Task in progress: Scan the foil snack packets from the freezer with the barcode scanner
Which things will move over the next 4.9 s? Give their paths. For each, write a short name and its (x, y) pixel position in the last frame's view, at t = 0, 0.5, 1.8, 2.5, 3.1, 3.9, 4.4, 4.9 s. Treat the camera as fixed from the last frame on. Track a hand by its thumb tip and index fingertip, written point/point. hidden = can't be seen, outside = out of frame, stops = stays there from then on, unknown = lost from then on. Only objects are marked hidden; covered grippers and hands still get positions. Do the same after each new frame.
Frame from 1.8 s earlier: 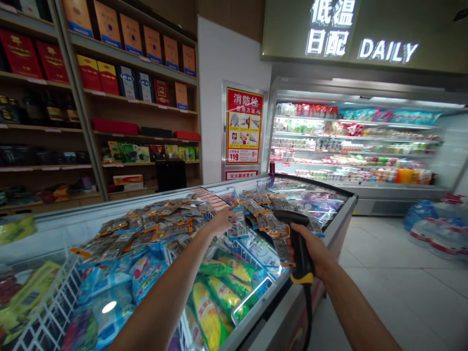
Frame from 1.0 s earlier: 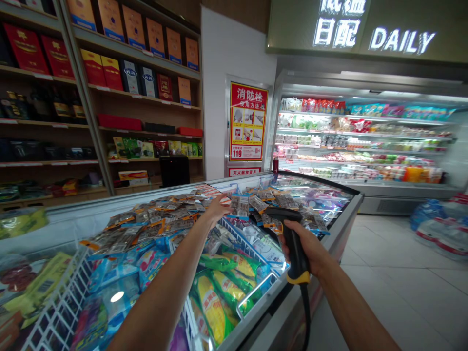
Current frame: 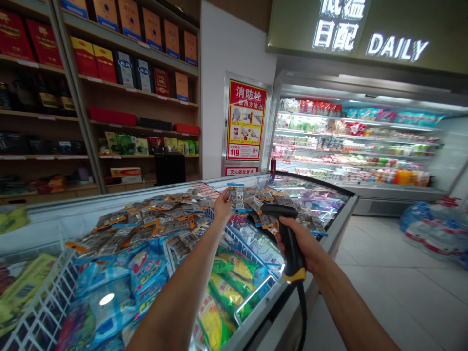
black and yellow barcode scanner: (288, 237) (325, 235) (284, 239) (289, 240) (287, 244) (286, 240) (282, 236) (288, 231)
blue-edged foil snack packet: (235, 197) (264, 199) hidden hidden hidden hidden hidden hidden
blue-edged foil snack packet: hidden hidden (214, 251) (229, 224) (231, 201) (236, 201) (232, 202) (232, 203)
left hand: (231, 203)/(230, 187) (260, 199)/(261, 191) (211, 257)/(224, 255) (229, 235)/(232, 219) (229, 214)/(233, 200) (235, 215)/(236, 202) (231, 210)/(225, 203) (232, 214)/(228, 205)
right hand: (279, 220)/(278, 229) (318, 218)/(315, 225) (276, 221)/(275, 229) (281, 221)/(280, 230) (278, 223)/(276, 233) (278, 220)/(275, 230) (274, 216)/(270, 225) (281, 212)/(278, 222)

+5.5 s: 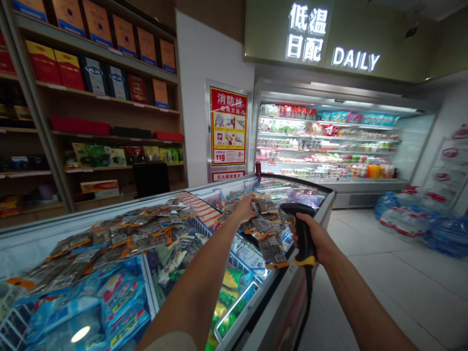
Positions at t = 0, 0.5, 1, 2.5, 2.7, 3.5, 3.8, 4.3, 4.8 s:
black and yellow barcode scanner: (303, 230) (291, 235) (281, 237) (266, 245) (264, 247) (285, 234) (300, 231) (302, 232) (285, 238)
foil snack packet: hidden hidden (181, 215) (214, 213) (218, 212) (226, 205) (240, 201) (251, 205) hidden
left hand: (254, 214)/(255, 203) (210, 209)/(211, 202) (190, 215)/(194, 216) (215, 224)/(213, 204) (218, 224)/(216, 202) (229, 213)/(222, 193) (242, 210)/(234, 191) (250, 208)/(244, 195) (194, 219)/(190, 206)
right hand: (296, 215)/(294, 222) (284, 218)/(282, 226) (273, 220)/(271, 228) (258, 226)/(257, 238) (256, 227)/(254, 237) (278, 218)/(277, 226) (292, 215)/(290, 222) (295, 217)/(294, 225) (278, 221)/(277, 229)

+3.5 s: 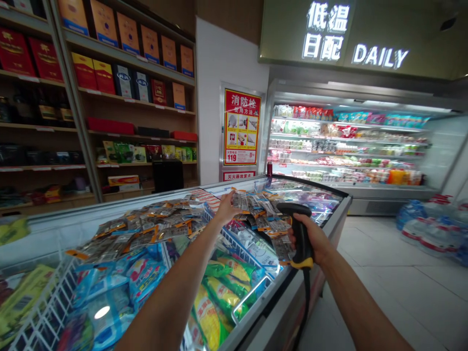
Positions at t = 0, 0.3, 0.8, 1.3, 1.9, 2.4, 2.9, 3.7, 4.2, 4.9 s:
black and yellow barcode scanner: (300, 232) (314, 230) (317, 232) (300, 236) (287, 239) (287, 240) (281, 241) (301, 235) (324, 239) (290, 245)
foil snack packet: (241, 202) (254, 199) (264, 204) hidden hidden hidden hidden hidden hidden hidden
blue-edged foil snack packet: hidden hidden hidden hidden (196, 215) (208, 209) (221, 204) (241, 202) hidden hidden
left hand: (243, 210)/(237, 191) (255, 207)/(248, 190) (263, 206)/(257, 194) (211, 214)/(208, 201) (213, 223)/(206, 215) unknown
right hand: (293, 216)/(292, 224) (307, 214)/(305, 221) (310, 216)/(308, 224) (293, 219)/(292, 227) (280, 223)/(280, 232) (280, 224)/(280, 233) (274, 224)/(271, 233) (294, 219)/(292, 226) (315, 222)/(312, 229) (281, 226)/(281, 237)

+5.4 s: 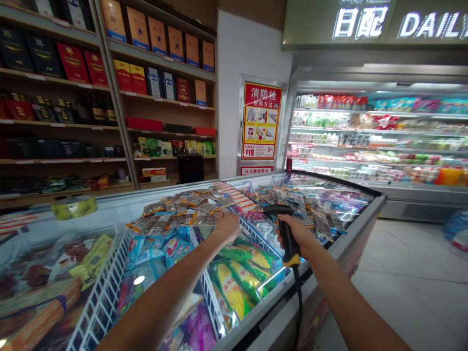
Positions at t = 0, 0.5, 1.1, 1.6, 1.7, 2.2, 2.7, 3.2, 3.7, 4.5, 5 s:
black and yellow barcode scanner: (286, 232) (278, 228) (277, 223) (278, 224) (279, 225) (278, 226) (306, 217) (322, 214) (294, 218) (282, 221) (285, 221)
orange-edged foil snack packet: hidden (236, 220) (248, 218) (239, 193) (240, 192) (241, 193) (263, 188) (294, 196) hidden hidden hidden
orange-edged foil snack packet: hidden hidden hidden hidden hidden hidden hidden hidden hidden (220, 220) (243, 219)
left hand: (236, 223)/(239, 222) (241, 223)/(235, 212) (251, 231)/(245, 205) (241, 204)/(239, 187) (241, 204)/(240, 186) (242, 205)/(240, 186) (263, 199)/(260, 180) (291, 201)/(287, 187) (235, 208)/(232, 199) (220, 224)/(227, 220) (247, 220)/(239, 210)
right hand: (278, 215)/(278, 224) (271, 212)/(271, 220) (274, 209)/(271, 215) (275, 211)/(271, 218) (274, 210)/(270, 217) (273, 210)/(269, 217) (302, 202)/(300, 209) (318, 200)/(316, 209) (290, 204)/(289, 211) (278, 207)/(276, 214) (280, 208)/(278, 215)

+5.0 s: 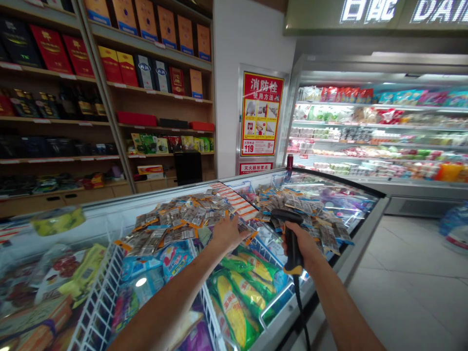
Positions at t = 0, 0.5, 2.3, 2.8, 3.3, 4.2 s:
black and yellow barcode scanner: (291, 238) (292, 240) (314, 229) (333, 232) (305, 236) (284, 242)
orange-edged foil snack packet: (244, 231) hidden hidden (282, 195) hidden hidden
right hand: (285, 223)/(283, 230) (286, 223)/(284, 231) (309, 214)/(307, 221) (328, 217)/(324, 223) (299, 219)/(297, 227) (278, 226)/(276, 233)

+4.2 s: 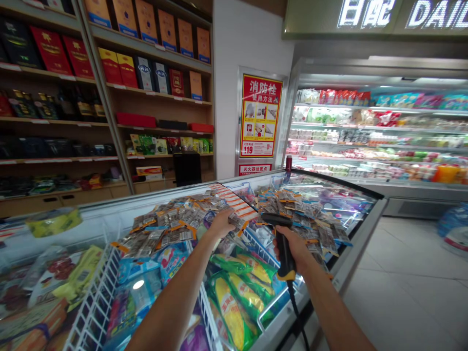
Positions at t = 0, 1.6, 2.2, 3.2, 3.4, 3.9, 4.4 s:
black and yellow barcode scanner: (282, 243) (304, 243) (301, 244) (275, 242) (273, 241) (281, 241) (299, 240)
orange-edged foil snack packet: (236, 222) (248, 205) hidden hidden hidden hidden hidden
silver foil snack packet: hidden hidden hidden (234, 205) (234, 206) (233, 204) (251, 200)
left hand: (233, 227)/(235, 212) (245, 218)/(245, 195) (248, 211)/(243, 196) (232, 215)/(230, 199) (231, 216)/(230, 199) (230, 216)/(229, 198) (255, 212)/(252, 198)
right hand: (276, 226)/(274, 233) (297, 225)/(293, 232) (293, 227)/(292, 236) (270, 225)/(267, 232) (268, 224)/(265, 232) (275, 223)/(271, 230) (293, 223)/(291, 231)

